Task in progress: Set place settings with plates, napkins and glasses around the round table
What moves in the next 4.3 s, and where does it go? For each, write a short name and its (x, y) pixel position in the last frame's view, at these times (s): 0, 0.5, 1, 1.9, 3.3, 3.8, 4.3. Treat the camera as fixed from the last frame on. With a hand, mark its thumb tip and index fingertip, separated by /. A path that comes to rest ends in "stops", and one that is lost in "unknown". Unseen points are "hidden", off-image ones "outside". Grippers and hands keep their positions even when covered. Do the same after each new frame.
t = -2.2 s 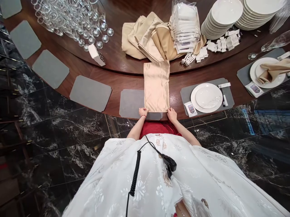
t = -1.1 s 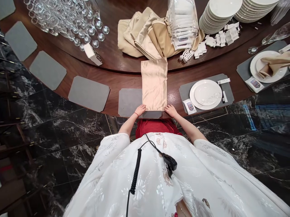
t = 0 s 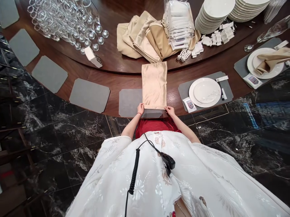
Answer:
beige satin napkin: (155, 86) (155, 89) (154, 91) (155, 95) (152, 102) (153, 107) (154, 111)
left hand: (143, 105)/(144, 104) (147, 109)/(146, 110) (146, 108)/(144, 108) (144, 105)/(143, 106) (141, 107)/(140, 107) (142, 110)/(141, 110) (144, 114)/(143, 112)

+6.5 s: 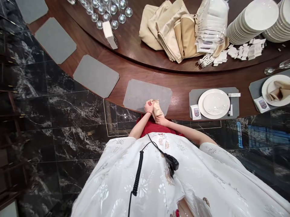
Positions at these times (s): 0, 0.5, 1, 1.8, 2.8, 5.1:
beige satin napkin: (157, 110) (155, 111) (152, 105) (153, 109) (151, 110) (212, 115)
left hand: (153, 103)/(151, 104) (147, 106)/(148, 106) (151, 114)/(153, 109) (150, 108)/(150, 104) (152, 109)/(153, 110) (209, 112)/(213, 113)

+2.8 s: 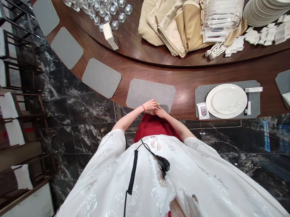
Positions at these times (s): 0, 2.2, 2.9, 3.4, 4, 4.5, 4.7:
beige satin napkin: (154, 109) (222, 114) (223, 99) (216, 101) stops
left hand: (155, 108)/(156, 109) (218, 111)/(223, 112) (216, 98)/(225, 96) unknown

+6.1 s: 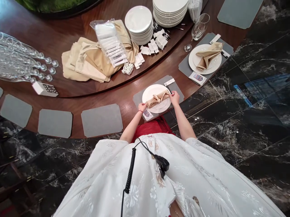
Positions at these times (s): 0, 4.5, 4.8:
stemmed wine glass: hidden (77, 192) (104, 200)
small clear glass: hidden (84, 137) (112, 135)
left hand: (147, 105)/(146, 107) (85, 140)/(84, 133) (112, 140)/(112, 131)
right hand: (170, 95)/(171, 92) (90, 174)/(94, 174) (116, 180)/(117, 179)

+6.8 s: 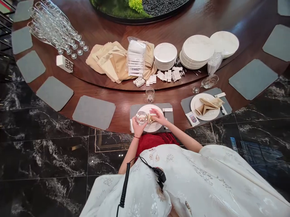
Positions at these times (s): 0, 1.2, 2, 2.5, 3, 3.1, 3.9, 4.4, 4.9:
small clear glass: (141, 118) (163, 98) (161, 102) (161, 102) (161, 102) (161, 102) hidden hidden hidden
round wooden turntable: (140, 30) (140, 30) (140, 30) (140, 30) (106, 15) (105, 14) (105, 19) (100, 13) (118, 15)
left hand: (148, 121)/(138, 116) (129, 153)/(129, 155) unknown
right hand: (152, 115)/(152, 108) (163, 101)/(170, 94) (113, 104)/(114, 105) (107, 93)/(107, 90) (107, 95)/(106, 96) (106, 95)/(105, 97) (97, 99)/(96, 98) (101, 123)/(101, 121) (101, 126)/(101, 124)

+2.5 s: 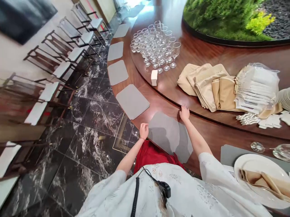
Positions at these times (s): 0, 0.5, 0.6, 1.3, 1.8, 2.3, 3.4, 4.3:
large white dinner plate: outside outside outside outside outside outside (267, 100) (222, 120)
round wooden turntable: (222, 48) (223, 34) (220, 32) (214, 37) (214, 31) (213, 33) stops
left hand: (147, 127)/(149, 126) (159, 93)/(159, 96) (158, 94)/(158, 96) (157, 84)/(156, 85) (146, 80)/(147, 82) (145, 85)/(148, 87) (148, 116)/(146, 114) (166, 113)/(166, 115)
right hand: (181, 111)/(180, 107) (179, 113)/(177, 113) (178, 113)/(176, 114) (170, 115)/(168, 113) (173, 145)/(171, 142) (175, 151)/(173, 148) (268, 112)/(263, 115) (239, 137)/(247, 134)

